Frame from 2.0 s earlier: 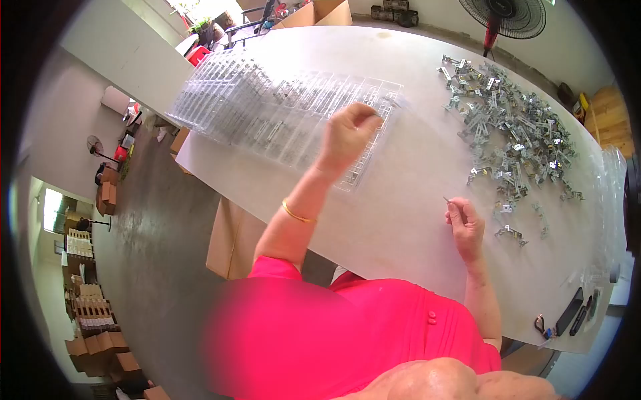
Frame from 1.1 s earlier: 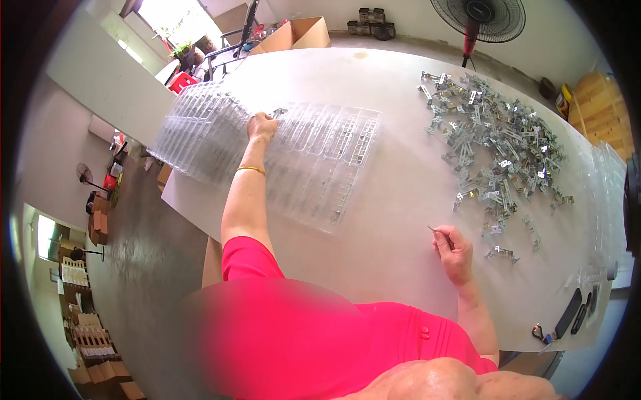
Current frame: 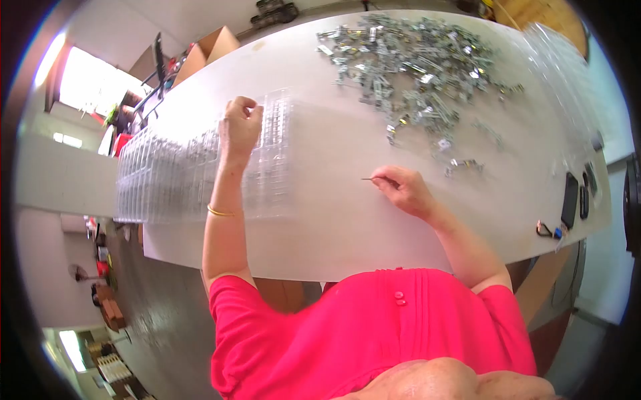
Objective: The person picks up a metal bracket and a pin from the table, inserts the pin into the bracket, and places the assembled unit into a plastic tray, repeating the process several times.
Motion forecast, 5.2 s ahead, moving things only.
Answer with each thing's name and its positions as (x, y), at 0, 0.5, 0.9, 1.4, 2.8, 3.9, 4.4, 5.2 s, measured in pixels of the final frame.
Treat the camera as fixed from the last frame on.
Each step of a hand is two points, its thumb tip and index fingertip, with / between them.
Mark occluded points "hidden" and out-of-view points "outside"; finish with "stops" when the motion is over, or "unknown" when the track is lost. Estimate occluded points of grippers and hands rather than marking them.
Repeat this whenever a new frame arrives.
thin metal pin: (368, 179) (368, 179) (368, 180) (368, 180) (384, 135) (391, 135) (384, 137) (386, 136)
metal bracket: (464, 165) (464, 165) (472, 162) (398, 106) (364, 136) (360, 131) (364, 134) (371, 140)
left hand: (259, 108)/(253, 107) (453, 159)/(450, 151) (462, 167)/(458, 161) (411, 114)/(403, 106) (367, 144)/(360, 139) (362, 143)/(357, 137) (365, 144)/(360, 137) (369, 149)/(365, 138)
right hand: (377, 183)/(377, 178) (374, 197)/(370, 191) (371, 194)/(368, 187) (378, 184)/(377, 181) (390, 142)/(388, 140) (394, 143)/(394, 143) (389, 144)/(390, 147) (391, 144)/(385, 143)

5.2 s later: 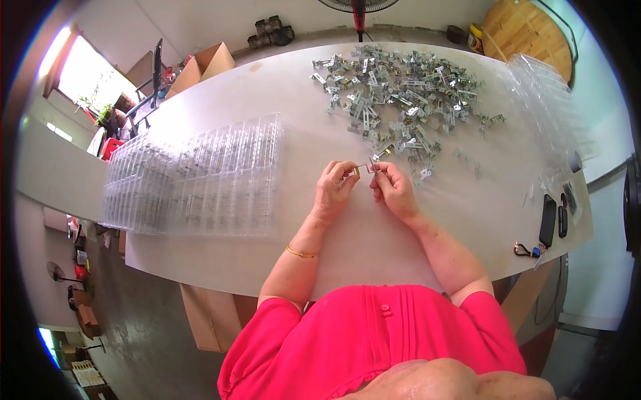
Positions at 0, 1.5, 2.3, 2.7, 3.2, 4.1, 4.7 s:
thin metal pin: (373, 165) (387, 161) (368, 172) stops
metal bracket: (359, 168) (364, 164) (350, 163) (356, 170) (360, 177) (355, 169) (365, 179)
left hand: (356, 176)/(353, 166) (349, 176)/(351, 154) (343, 165)/(352, 173) (354, 171)/(356, 181) (361, 180)/(356, 181) (351, 169)/(356, 180) (362, 182)/(360, 186)
right hand: (377, 173)/(372, 171) (388, 168)/(386, 166) (371, 179)/(368, 177) stops

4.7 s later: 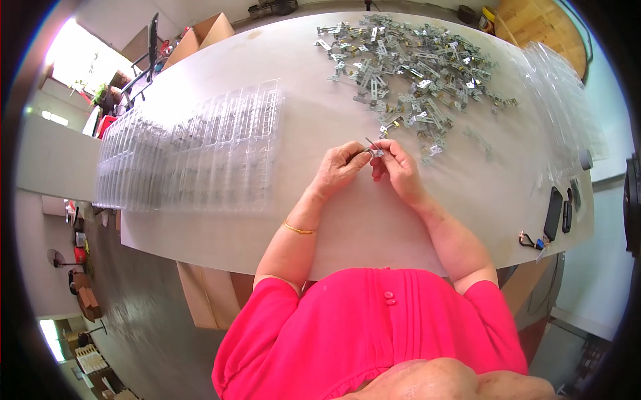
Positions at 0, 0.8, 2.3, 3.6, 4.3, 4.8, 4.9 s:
metal bracket: (372, 152) (370, 148) (365, 140) (291, 120) (189, 169) stops
left hand: (368, 155)/(365, 159) (369, 155)/(361, 155) (363, 147)/(360, 143) (287, 136)/(282, 138) (190, 176)/(188, 180) (195, 178)/(191, 182) (195, 178)/(190, 182)

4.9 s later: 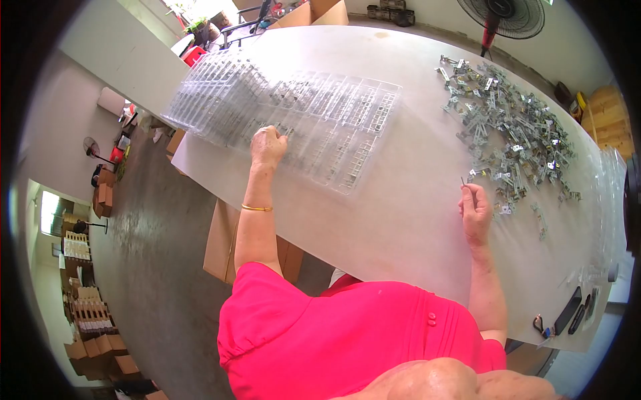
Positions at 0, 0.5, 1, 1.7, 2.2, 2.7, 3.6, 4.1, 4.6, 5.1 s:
thin metal pin: (463, 181) (441, 196) (438, 204) (434, 216) (451, 204) (467, 192) (459, 184) (461, 189) (454, 184) (472, 182)
metal bracket: (480, 172) (480, 172) (481, 173) (467, 174) (474, 173) (447, 192) (444, 181) (445, 179) (448, 189) (446, 181)
left hand: (285, 137)/(278, 139) (391, 132)/(388, 131) (472, 183)/(462, 174) (453, 183)/(446, 180) (459, 181)/(455, 179) (425, 201)/(416, 199) (444, 188)/(436, 181) (440, 187)/(434, 179) (443, 196)/(443, 188) (445, 190)/(440, 183)
right hand: (464, 189)/(462, 190) (448, 201)/(449, 200) (442, 209)/(444, 208) (444, 219)/(443, 217) (438, 232)/(435, 232) (467, 196)/(461, 199) (463, 193)/(460, 189) (459, 195)/(461, 185) (457, 192)/(456, 190) (471, 189)/(468, 190)

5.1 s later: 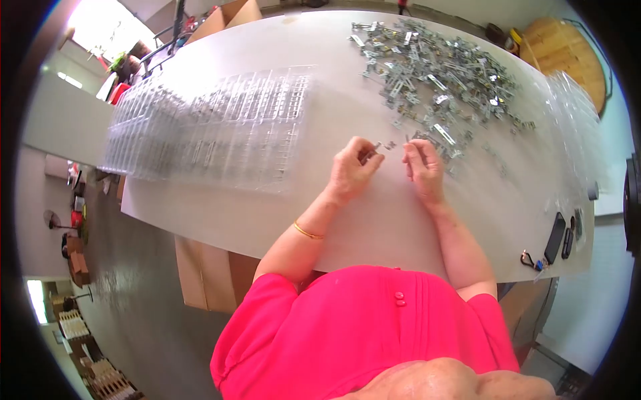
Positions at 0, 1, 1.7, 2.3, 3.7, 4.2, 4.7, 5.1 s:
thin metal pin: (408, 140) (393, 148) (402, 148) hidden (391, 150) (389, 151) (391, 148) (408, 141)
metal bracket: (380, 147) (380, 149) (391, 162) (381, 154) (378, 146) (378, 146) (385, 156) (384, 153)
left hand: (381, 156)/(373, 151) (379, 158)/(375, 151) (386, 171)/(387, 163) (382, 162)/(376, 155) (369, 145)/(369, 148) (371, 146)/(369, 146) (381, 157)/(379, 155) (385, 158)/(382, 158)
right hand: (408, 147)/(406, 149) (398, 152)/(396, 152) (402, 151)/(397, 154) (397, 161)/(397, 156) (396, 157)/(390, 156) (394, 157)/(391, 157) (394, 156)/(392, 156) (410, 149)/(408, 151)

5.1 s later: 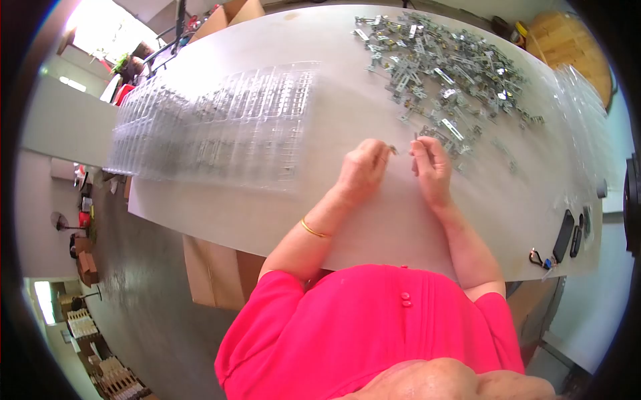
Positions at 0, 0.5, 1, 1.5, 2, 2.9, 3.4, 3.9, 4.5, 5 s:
thin metal pin: (416, 137) (397, 145) (395, 141) (410, 140) (408, 141) (398, 154) (396, 147) (395, 145) (399, 144) (404, 140)
metal bracket: (391, 149) (384, 141) (397, 153) (400, 155) (397, 155) (393, 146) (384, 138) (378, 144) (381, 146) (343, 116)
left hand: (392, 154)/(389, 154) (376, 141)/(375, 144) (387, 152)/(386, 151) (392, 157)/(391, 153) (390, 161)/(391, 147) (388, 158)/(390, 139) (379, 149)/(376, 139) (370, 149)/(369, 146) (376, 153)/(371, 147) (335, 126)/(331, 121)
right hand: (417, 146)/(415, 148) (400, 153)/(400, 156) (407, 155)/(398, 149) (415, 144)/(409, 142) (415, 143)/(409, 143) (398, 158)/(398, 153) (401, 156)/(402, 155) (403, 153)/(401, 153) (405, 150)/(402, 150) (408, 148)/(404, 149)

